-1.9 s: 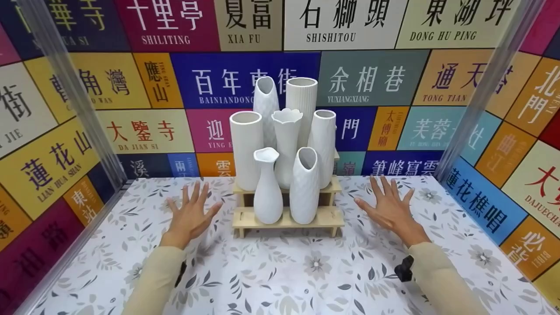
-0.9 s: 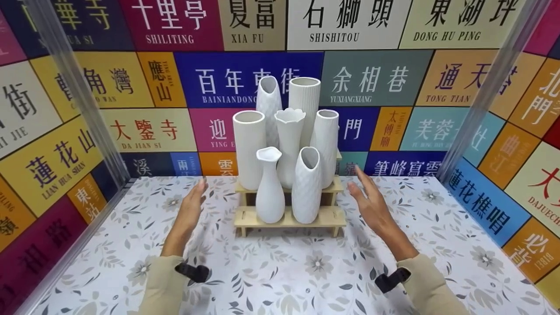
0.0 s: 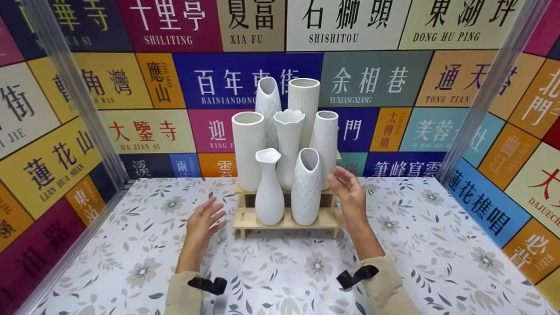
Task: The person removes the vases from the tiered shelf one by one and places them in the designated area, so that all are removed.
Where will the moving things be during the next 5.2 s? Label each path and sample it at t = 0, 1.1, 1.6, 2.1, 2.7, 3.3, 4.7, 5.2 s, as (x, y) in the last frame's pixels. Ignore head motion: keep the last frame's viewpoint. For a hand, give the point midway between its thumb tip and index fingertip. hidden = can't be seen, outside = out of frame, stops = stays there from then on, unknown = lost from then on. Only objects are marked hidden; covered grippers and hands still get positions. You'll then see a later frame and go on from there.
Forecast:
white diamond-textured vase with slanted mouth: (306, 187) (306, 187) (306, 188) (306, 187) (318, 187) (354, 175) (396, 189) (414, 187)
left hand: (221, 197) (243, 214) stops
right hand: (338, 169) (317, 184) (313, 188) (314, 188) (325, 187) (360, 176) (403, 187) (420, 185)

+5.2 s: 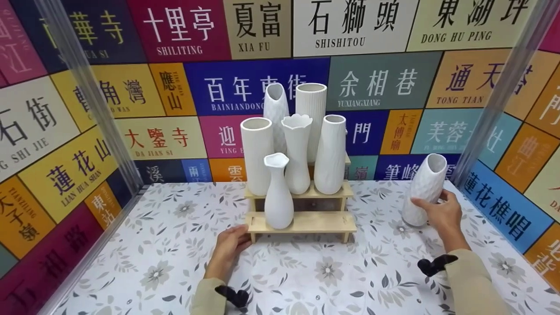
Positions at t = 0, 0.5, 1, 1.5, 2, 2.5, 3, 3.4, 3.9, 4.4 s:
right hand: (432, 189) (436, 187) (438, 188) (437, 174) (399, 173) (361, 172) (327, 180) (307, 185) (293, 189) (289, 192)

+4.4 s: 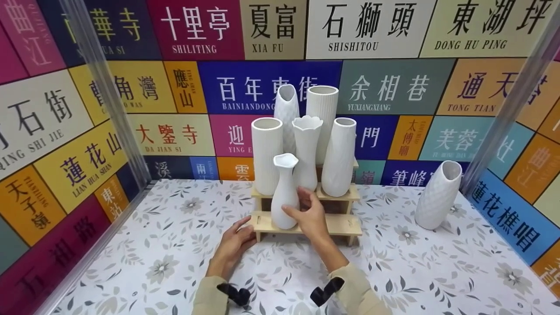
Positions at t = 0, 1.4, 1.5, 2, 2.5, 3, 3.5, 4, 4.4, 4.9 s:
white bulb vase with narrow neck: (285, 192) (286, 193) (285, 194) (296, 187) (324, 185) (361, 190) (388, 195) (404, 198) stops
right hand: (297, 193) (292, 199) (291, 200) (303, 194) (330, 193) (366, 198) (393, 201) (409, 203) (411, 205) (411, 207)

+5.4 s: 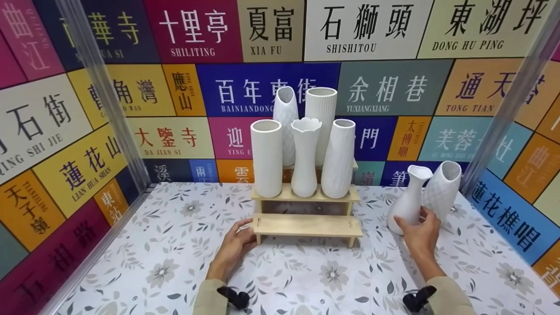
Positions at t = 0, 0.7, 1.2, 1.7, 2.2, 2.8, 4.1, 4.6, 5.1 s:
right hand: (414, 208) (415, 204) (416, 204) (415, 204) (415, 202) (379, 179) (347, 168) (343, 171) (343, 171)

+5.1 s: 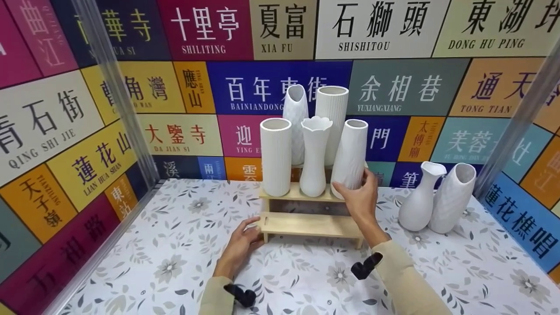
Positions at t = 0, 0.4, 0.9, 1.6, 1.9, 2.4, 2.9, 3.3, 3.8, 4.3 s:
white tapered vase with round mouth: (349, 159) (359, 167) (381, 177) (416, 176) (440, 176) (485, 183) (499, 202) (484, 212) (481, 217) (480, 217)
right hand: (352, 171) (363, 179) (383, 189) (418, 189) (442, 187) (482, 196) (494, 214) (485, 223) (482, 227) (481, 227)

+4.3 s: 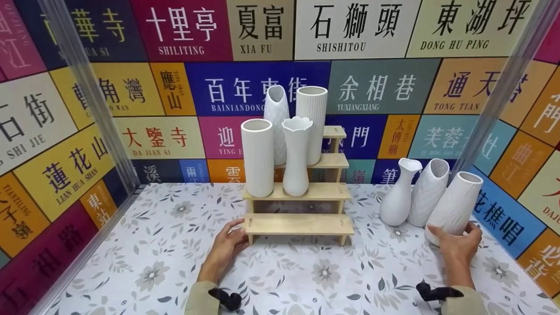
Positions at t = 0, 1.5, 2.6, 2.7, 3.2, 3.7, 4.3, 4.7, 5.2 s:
white vase with scalloped flared rim: (296, 157) (296, 157) (296, 157) (296, 157) (296, 157) (296, 157) (296, 156) (297, 157) (308, 163)
right hand: (456, 218) (455, 173) (348, 171) (340, 169) (314, 167) (305, 167) (303, 166) (302, 166) (312, 173)

